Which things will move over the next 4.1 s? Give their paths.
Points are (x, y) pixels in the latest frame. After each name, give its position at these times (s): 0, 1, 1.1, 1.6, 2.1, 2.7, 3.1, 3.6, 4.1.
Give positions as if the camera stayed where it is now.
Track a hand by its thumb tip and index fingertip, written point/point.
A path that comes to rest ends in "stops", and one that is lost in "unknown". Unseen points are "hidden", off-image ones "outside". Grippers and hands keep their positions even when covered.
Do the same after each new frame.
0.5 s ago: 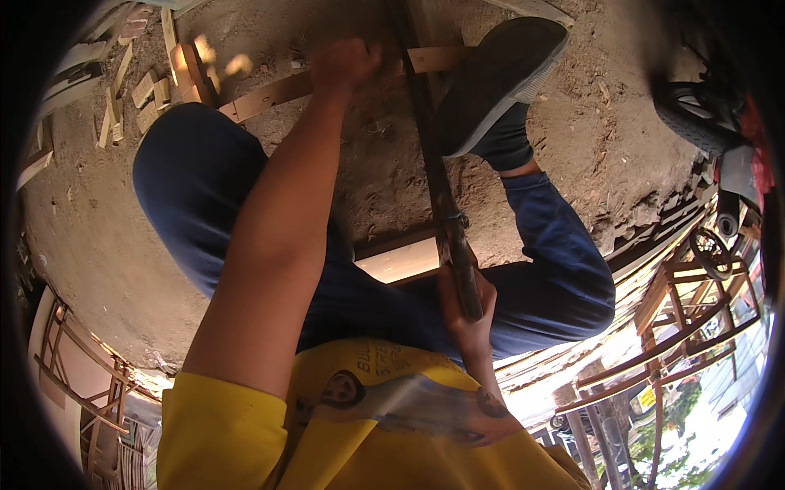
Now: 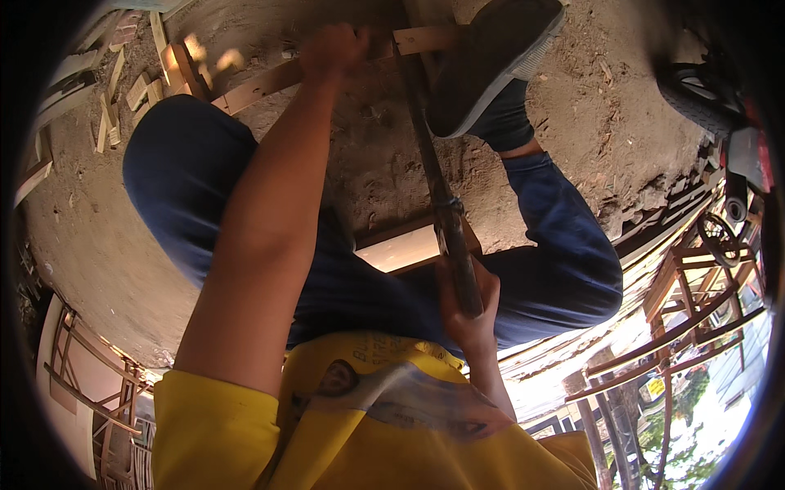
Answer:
hand saw with dark handle: (443, 196) (436, 209) (448, 214) (429, 108) (424, 126) (433, 119) (426, 117) (429, 142) (451, 201)
right hand: (443, 260)/(443, 251) (438, 285)/(439, 292) (448, 283)/(448, 292) (421, 205)/(420, 202) (415, 213)/(415, 216) (432, 206)/(433, 209) (432, 206)/(432, 213) (432, 212)/(435, 222) (447, 262)/(448, 264)

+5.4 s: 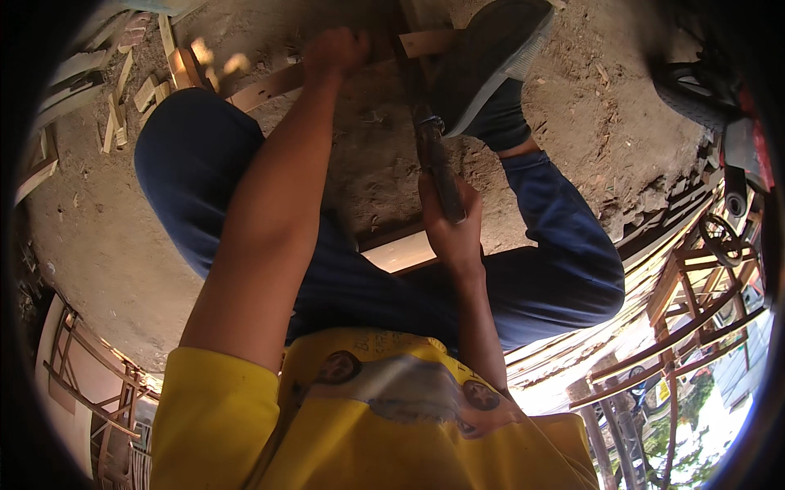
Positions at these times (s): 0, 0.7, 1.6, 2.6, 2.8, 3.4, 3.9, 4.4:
hand saw with dark handle: (424, 119) (424, 159) (415, 119) (438, 141) (450, 199) (420, 111) (436, 178) (444, 208)
right hand: (425, 209)/(427, 218) (431, 244)/(430, 237) (433, 201)/(436, 207) (451, 233)/(451, 226) (457, 260)/(455, 255) (427, 206)/(429, 210) (435, 236)/(439, 242) (439, 272)/(440, 269)

